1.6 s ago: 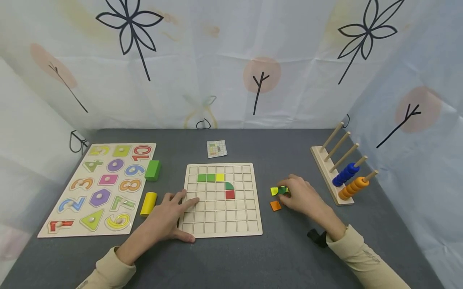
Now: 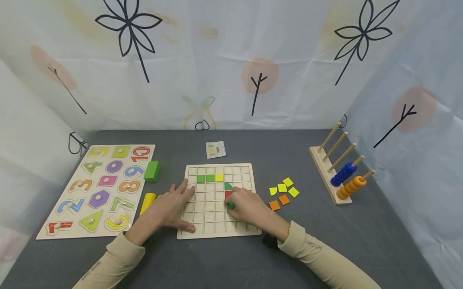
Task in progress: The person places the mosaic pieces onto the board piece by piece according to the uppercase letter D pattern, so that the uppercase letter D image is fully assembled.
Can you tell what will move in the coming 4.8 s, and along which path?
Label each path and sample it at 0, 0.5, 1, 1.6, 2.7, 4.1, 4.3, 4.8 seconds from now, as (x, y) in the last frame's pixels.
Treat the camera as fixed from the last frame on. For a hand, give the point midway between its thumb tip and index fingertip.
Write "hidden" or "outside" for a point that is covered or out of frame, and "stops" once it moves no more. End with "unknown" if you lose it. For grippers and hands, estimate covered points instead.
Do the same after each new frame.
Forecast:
right hand: (228, 212) (229, 212) (229, 207) (229, 206) (251, 193) (266, 195) (265, 196) (261, 194)

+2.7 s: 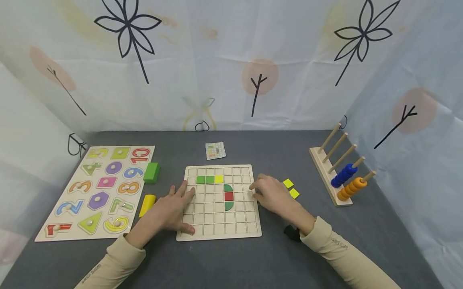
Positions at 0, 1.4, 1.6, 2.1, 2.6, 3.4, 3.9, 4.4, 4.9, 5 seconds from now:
yellow quarter-circle tile: hidden (270, 193) (270, 193) (266, 192) (263, 194) (248, 196) (225, 209) (218, 215) stops
right hand: (251, 194) (266, 196) (265, 197) (261, 195) (259, 197) (242, 199) (220, 213) (215, 222) stops

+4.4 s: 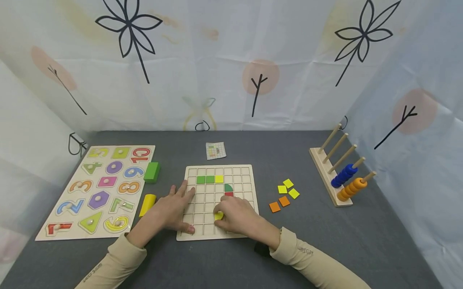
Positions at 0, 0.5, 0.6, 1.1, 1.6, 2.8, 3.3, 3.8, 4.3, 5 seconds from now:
orange square tile: (274, 207) (274, 207) (274, 207) (274, 207) hidden (273, 207) (268, 208) (250, 205) (230, 206) (209, 215)
right hand: (215, 222) (216, 220) (215, 220) (215, 218) (236, 206) (268, 210) (263, 210) (245, 207) (225, 211) (207, 221)

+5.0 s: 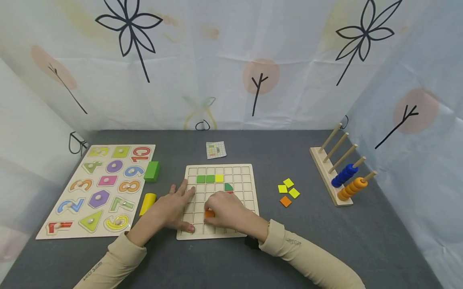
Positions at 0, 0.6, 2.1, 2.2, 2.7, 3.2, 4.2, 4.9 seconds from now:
orange square tile: (286, 201) (286, 201) (286, 201) (286, 201) (285, 201) (285, 200) (279, 201) (264, 198)
right hand: (207, 220) (205, 222) (230, 201) (237, 199) (264, 197) (277, 202) (275, 205) (259, 202)

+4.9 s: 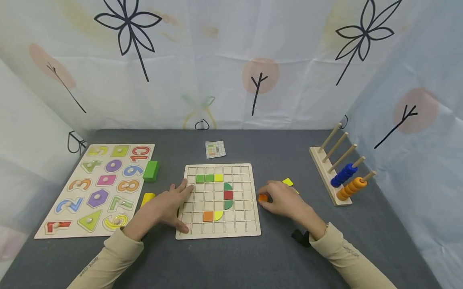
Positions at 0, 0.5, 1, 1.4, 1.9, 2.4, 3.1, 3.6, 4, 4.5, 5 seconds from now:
orange square tile: (263, 197) (237, 199) (210, 206) (200, 211) (197, 216) stops
right hand: (259, 201) (232, 202) (206, 211) (198, 215) (194, 221) (192, 221) (204, 205) (235, 189) (261, 185) (278, 189) (272, 189)

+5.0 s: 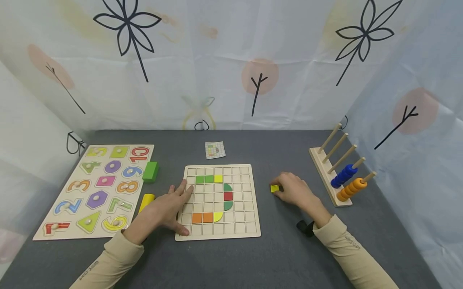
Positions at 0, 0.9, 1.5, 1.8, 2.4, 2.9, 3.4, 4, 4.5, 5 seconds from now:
yellow square tile: (275, 188) (261, 188) (232, 189) (215, 194) (199, 206) stops
right hand: (272, 190) (257, 191) (227, 192) (211, 196) (195, 209) (195, 209) (197, 209) (212, 195) (241, 183) (265, 183)

